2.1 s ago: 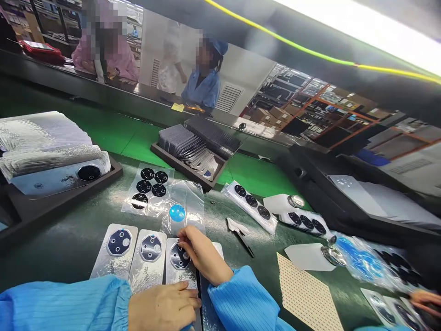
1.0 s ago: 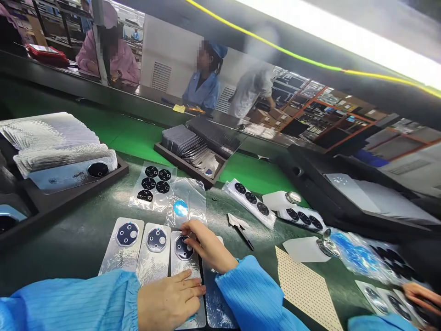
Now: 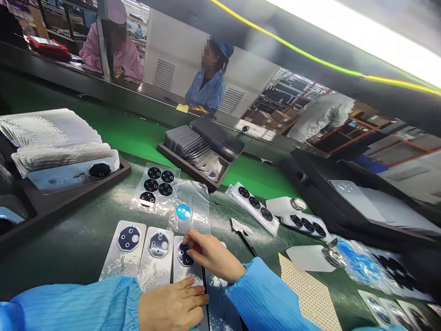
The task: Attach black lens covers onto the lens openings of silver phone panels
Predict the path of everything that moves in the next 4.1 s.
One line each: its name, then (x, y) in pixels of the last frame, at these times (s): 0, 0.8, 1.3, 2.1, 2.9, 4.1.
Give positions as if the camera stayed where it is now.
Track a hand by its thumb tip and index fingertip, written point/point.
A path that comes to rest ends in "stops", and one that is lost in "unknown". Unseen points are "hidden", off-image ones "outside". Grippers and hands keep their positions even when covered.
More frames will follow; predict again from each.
round blue film disc: hidden (161, 295) hidden hidden hidden (120, 289)
left hand: (194, 323)/(199, 315) (176, 264)/(185, 291) (161, 309)/(176, 308) (165, 318)/(177, 304) (159, 311)/(174, 306) (132, 280)/(138, 293)
right hand: (193, 252)/(186, 248) (178, 280)/(173, 284) (174, 243)/(159, 239) (171, 241)/(164, 239) (163, 231)/(159, 237) (141, 234)/(136, 231)

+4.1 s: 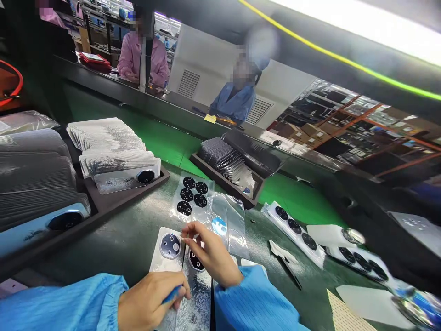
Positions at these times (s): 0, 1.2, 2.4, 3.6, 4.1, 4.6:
round blue film disc: (172, 294) (177, 315) hidden hidden hidden hidden
left hand: (186, 288)/(188, 302) (172, 312)/(198, 312) (186, 322)/(193, 314) unknown
right hand: (186, 241)/(181, 238) (180, 234)/(174, 234) (182, 249)/(171, 243) (179, 246)/(168, 244) (168, 234)/(164, 234) (171, 243)/(165, 250)

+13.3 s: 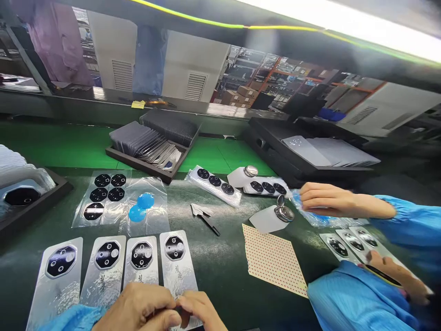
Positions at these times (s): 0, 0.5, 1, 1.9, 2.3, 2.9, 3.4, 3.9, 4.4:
small black pressing tool: hidden hidden (198, 293) (194, 255) (188, 251) (177, 249) stops
left hand: (179, 310)/outside (186, 307)/(175, 326) (188, 327)/(177, 310) (174, 270)/(176, 275) stops

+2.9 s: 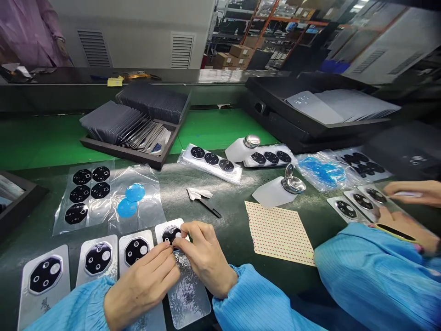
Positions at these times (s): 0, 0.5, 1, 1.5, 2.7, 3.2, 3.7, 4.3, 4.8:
small black pressing tool: (173, 245) (174, 244) (173, 244) (173, 243) (181, 233) (179, 233) (164, 238) stops
left hand: (172, 269)/(176, 272) (172, 267)/(176, 272) (171, 267)/(175, 272) (171, 267)/(173, 271) (161, 266)/(166, 270) (161, 262)/(168, 263) stops
right hand: (183, 240)/(174, 246) (185, 237)/(175, 243) (185, 238)/(175, 244) (183, 237)/(175, 244) (188, 229)/(182, 231) (188, 230)/(181, 233) (169, 238)/(163, 241) stops

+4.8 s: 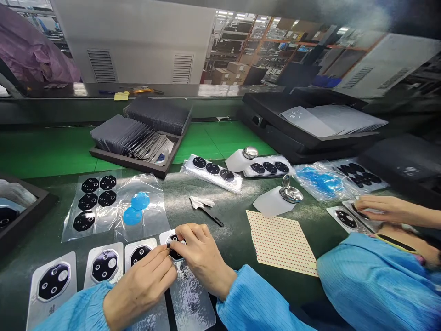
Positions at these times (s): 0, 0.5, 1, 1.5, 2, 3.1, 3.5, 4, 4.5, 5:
small black pressing tool: (169, 246) (193, 231) (181, 271) (165, 272) (148, 269) (140, 268) (139, 269) (140, 266) (171, 267) (149, 269)
left hand: (168, 270)/(173, 271) (168, 268)/(173, 276) (130, 300)/(138, 300) (134, 297)/(140, 297) (137, 299)/(144, 295) (137, 297)/(142, 294) (137, 297)/(143, 295) (134, 295)/(142, 294) (127, 298)/(135, 302) (125, 288)/(135, 288)
right hand: (175, 242)/(172, 247) (195, 226)/(191, 226) (175, 272)/(184, 286) (163, 269)/(166, 275) (152, 267)/(148, 271) (151, 268)/(141, 270) (149, 269)/(140, 271) (149, 264)/(141, 270) (159, 271)/(168, 270) (151, 267)/(148, 276)

